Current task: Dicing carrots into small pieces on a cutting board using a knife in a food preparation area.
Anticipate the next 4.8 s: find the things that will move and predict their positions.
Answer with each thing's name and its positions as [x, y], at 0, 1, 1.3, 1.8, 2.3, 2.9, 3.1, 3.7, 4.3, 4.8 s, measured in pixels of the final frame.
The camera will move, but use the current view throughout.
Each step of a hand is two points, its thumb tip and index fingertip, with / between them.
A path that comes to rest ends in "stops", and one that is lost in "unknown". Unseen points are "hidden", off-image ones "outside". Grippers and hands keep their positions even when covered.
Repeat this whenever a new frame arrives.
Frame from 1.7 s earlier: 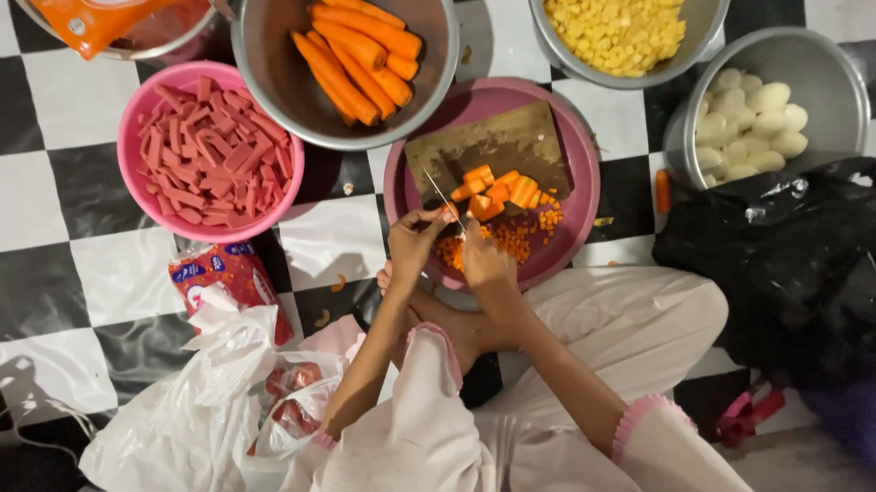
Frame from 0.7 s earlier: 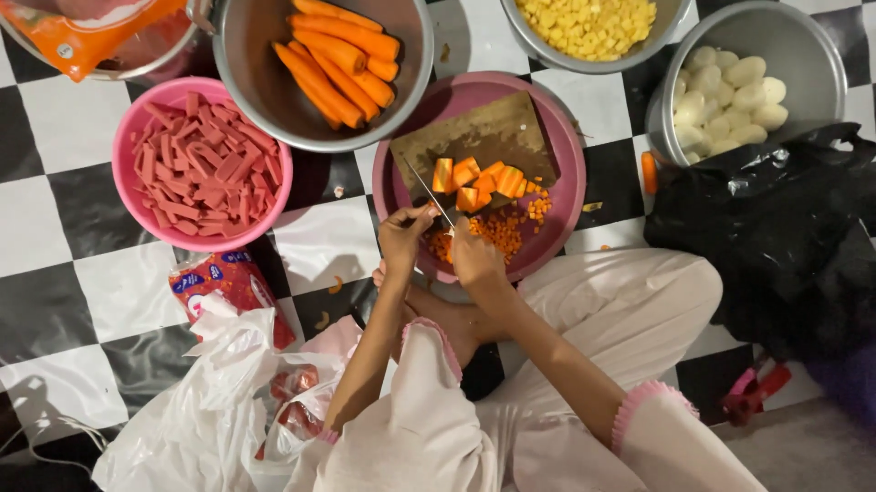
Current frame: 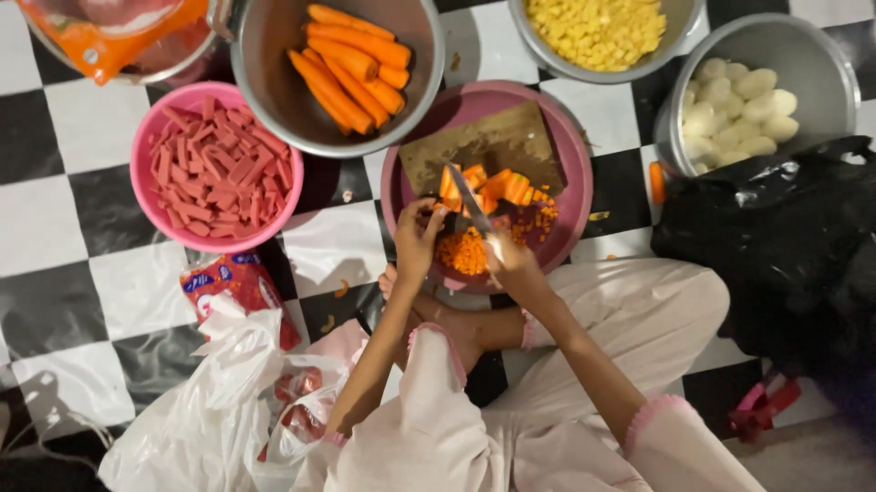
kitchen knife with white handle: [479, 221] [670, 255] [517, 210] [465, 221] [460, 216] [461, 217] [463, 217] [458, 219] stops
short carrot length: [657, 182] [656, 198] [467, 207] [469, 234] [457, 234] [466, 224] [471, 214] [464, 217] stops
left hand: [445, 208]/[434, 204] [631, 198]/[643, 188] [456, 219]/[446, 201] [469, 233]/[465, 219] [458, 223]/[451, 226] [463, 222]/[454, 226] [460, 221]/[453, 227] [452, 222]/[450, 222] stops
right hand: [497, 254]/[487, 242] [643, 268]/[639, 273] [519, 256]/[518, 239] [473, 250]/[483, 240] [473, 250]/[479, 234] [484, 245]/[482, 227] [478, 238]/[486, 244] [475, 249]/[478, 231] [482, 248]/[477, 240] [476, 243]/[475, 237]

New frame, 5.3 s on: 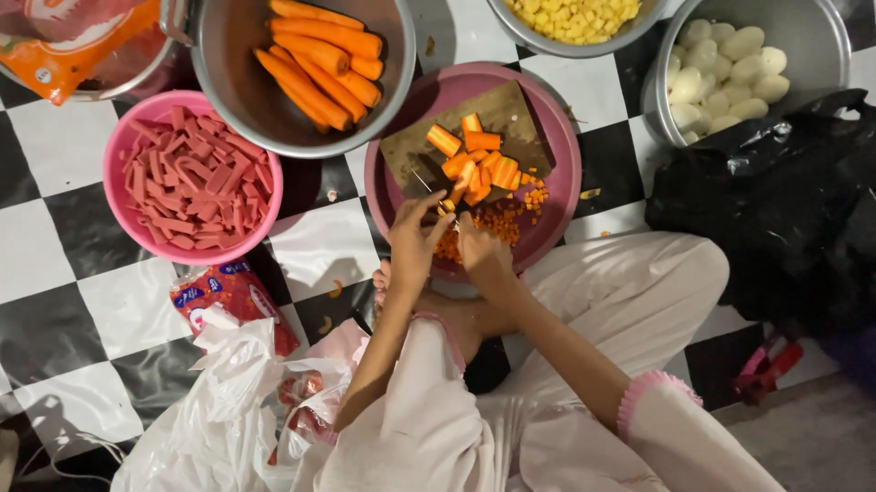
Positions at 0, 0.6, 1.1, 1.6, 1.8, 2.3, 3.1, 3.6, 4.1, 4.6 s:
kitchen knife with white handle: [446, 209] [457, 195] [448, 199] [451, 197] [448, 199] [446, 208] [495, 200] [449, 210] [457, 215] [457, 216]
carrot wedge: hidden hidden hidden hidden hidden hidden [433, 181] [440, 209] [448, 213] [454, 217]
left hand: [453, 215]/[444, 193] [428, 213]/[425, 211] [439, 204]/[438, 201] [447, 198]/[445, 200] [449, 199]/[443, 204] [447, 201]/[443, 205] [435, 195]/[424, 180] [437, 209]/[432, 197] [455, 215]/[446, 214] [458, 216]/[452, 215]
right hand: [469, 238]/[467, 226] [465, 221]/[473, 210] [459, 226]/[464, 211] [458, 229]/[466, 207] [458, 227]/[464, 206] [459, 238]/[461, 216] [495, 233]/[503, 216] [459, 237]/[464, 220] [467, 244]/[472, 226] [469, 246]/[472, 226]

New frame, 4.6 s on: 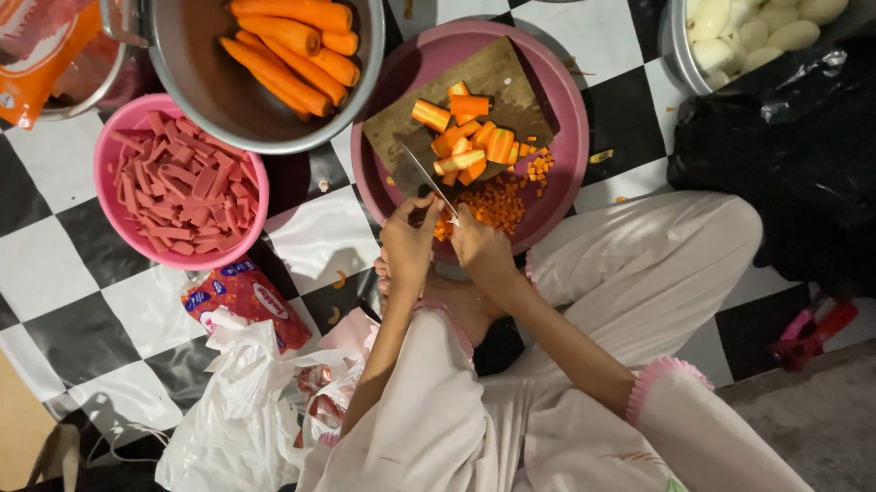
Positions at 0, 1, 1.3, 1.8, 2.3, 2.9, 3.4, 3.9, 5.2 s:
kitchen knife with white handle: [443, 200] [444, 196] [446, 196] [487, 196] [504, 205] [442, 190] [426, 189] stops
flat carrot slice: hidden hidden [414, 209] [400, 202] [385, 195] [403, 197] [406, 192] [410, 191] [420, 190]
left hand: [441, 203]/[434, 201] [434, 207]/[431, 205] [393, 202]/[396, 191] [427, 210]/[416, 193] [411, 210]/[409, 207] [408, 206]/[394, 196] [410, 201]/[403, 193] [416, 204]/[409, 193] [417, 200]/[415, 196]
right hand: [459, 231]/[461, 208] [456, 239]/[459, 213] [457, 219]/[465, 200] [481, 226]/[486, 218] [504, 244]/[497, 231] [451, 218]/[463, 197] [437, 225]/[445, 204] [448, 219]/[456, 196] [442, 216]/[452, 199]

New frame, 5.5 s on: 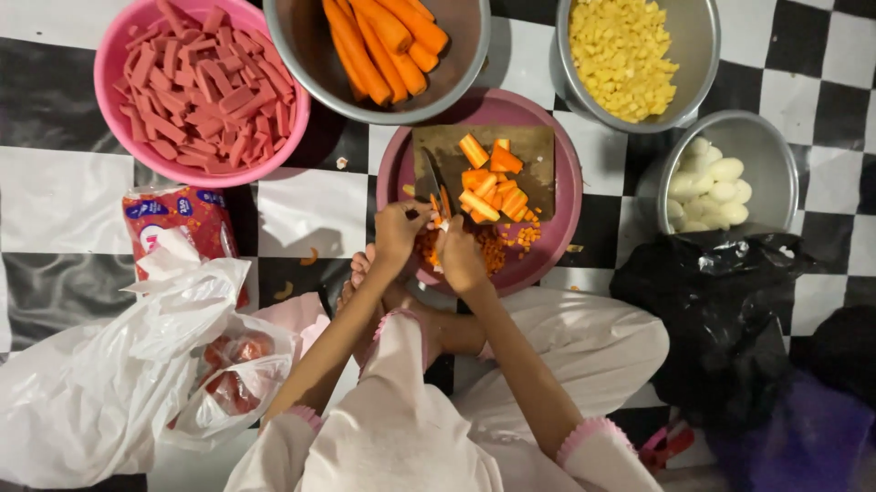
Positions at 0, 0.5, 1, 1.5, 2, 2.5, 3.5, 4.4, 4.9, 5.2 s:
kitchen knife with white handle: [442, 208] [494, 217] [471, 208] [467, 200] [461, 201] [458, 201] [450, 202] [444, 206] stops
left hand: [436, 215]/[435, 208] [443, 223]/[455, 204] [450, 219]/[438, 212] [446, 212]/[436, 210] [436, 211]/[439, 209] [435, 210]/[434, 217] [426, 216]/[432, 216] [419, 217]/[427, 218] stops
right hand: [444, 235]/[456, 225] [490, 247]/[500, 237] [475, 236]/[489, 223] [470, 232]/[482, 217] [471, 232]/[478, 218] [467, 233]/[475, 223] [454, 231]/[465, 223] [447, 239]/[461, 226] [443, 239]/[452, 234] [439, 247]/[455, 230]

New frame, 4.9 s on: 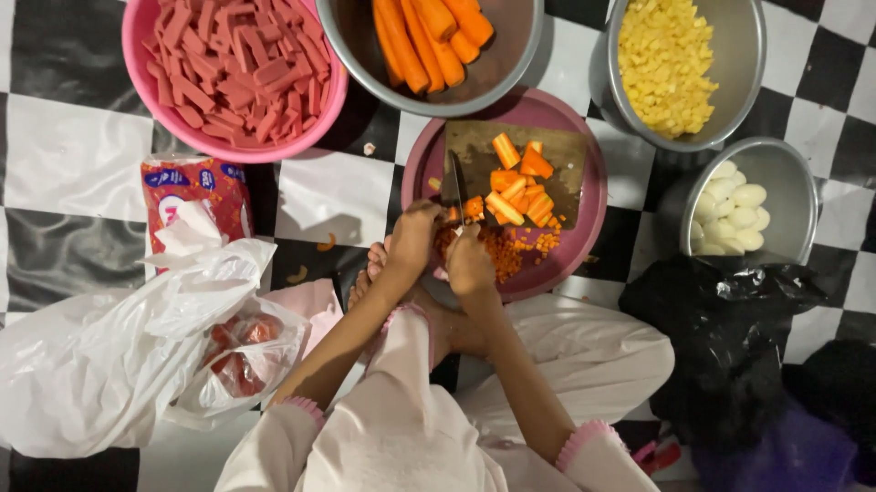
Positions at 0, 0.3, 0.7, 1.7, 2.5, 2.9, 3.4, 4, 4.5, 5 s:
kitchen knife with white handle: [460, 210] [461, 205] [459, 204] [541, 274] [546, 276] [555, 276] [553, 279] [548, 275] [539, 270] [491, 219]
pale carrot stick: hidden hidden hidden hidden [523, 256] [523, 256] [509, 239] [490, 219] [501, 209] hidden
long carrot slice: hidden hidden hidden [519, 233] [519, 233] [506, 226] [484, 215] hidden hidden [470, 207]
left hand: [439, 216]/[446, 216] [443, 215]/[447, 215] [443, 216]/[446, 215] [484, 274]/[498, 265] [490, 254]/[490, 240] [508, 234]/[498, 205] [522, 252]/[522, 249] [486, 225]/[487, 205] [497, 220]/[494, 205] [467, 227]/[474, 212]
right hand: [459, 240]/[469, 235] [455, 248]/[472, 232] [453, 240]/[464, 236] [519, 294]/[538, 284] [533, 296]/[546, 282] [541, 294]/[548, 286] [539, 291]/[544, 283] [532, 292]/[542, 282] [516, 290]/[535, 282] [489, 246]/[504, 237]

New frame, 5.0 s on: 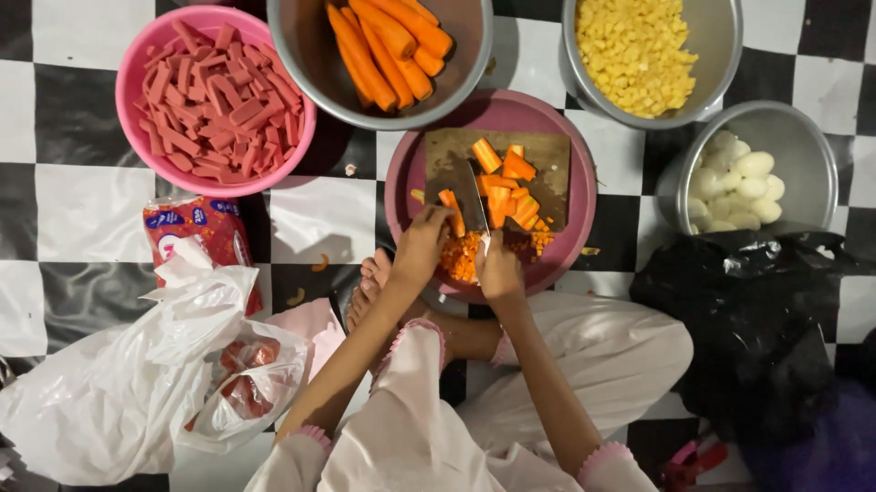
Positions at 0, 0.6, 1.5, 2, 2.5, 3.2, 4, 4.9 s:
kitchen knife with white handle: [478, 220] [469, 215] [468, 212] [465, 204] [467, 214] [464, 212] [504, 226] [489, 219]
left hand: [448, 229]/[453, 213] [452, 217]/[442, 189] [451, 205]/[447, 195] [445, 207]/[448, 200] [451, 207]/[444, 200] [439, 202]/[446, 195] [455, 217]/[461, 199] [462, 224]/[465, 204]
right hand: [479, 246]/[495, 236] [471, 242]/[483, 230] [474, 241]/[483, 225] [471, 235]/[480, 222] [475, 240]/[488, 223] [469, 245]/[480, 238] [504, 259]/[504, 253] [489, 247]/[506, 232]

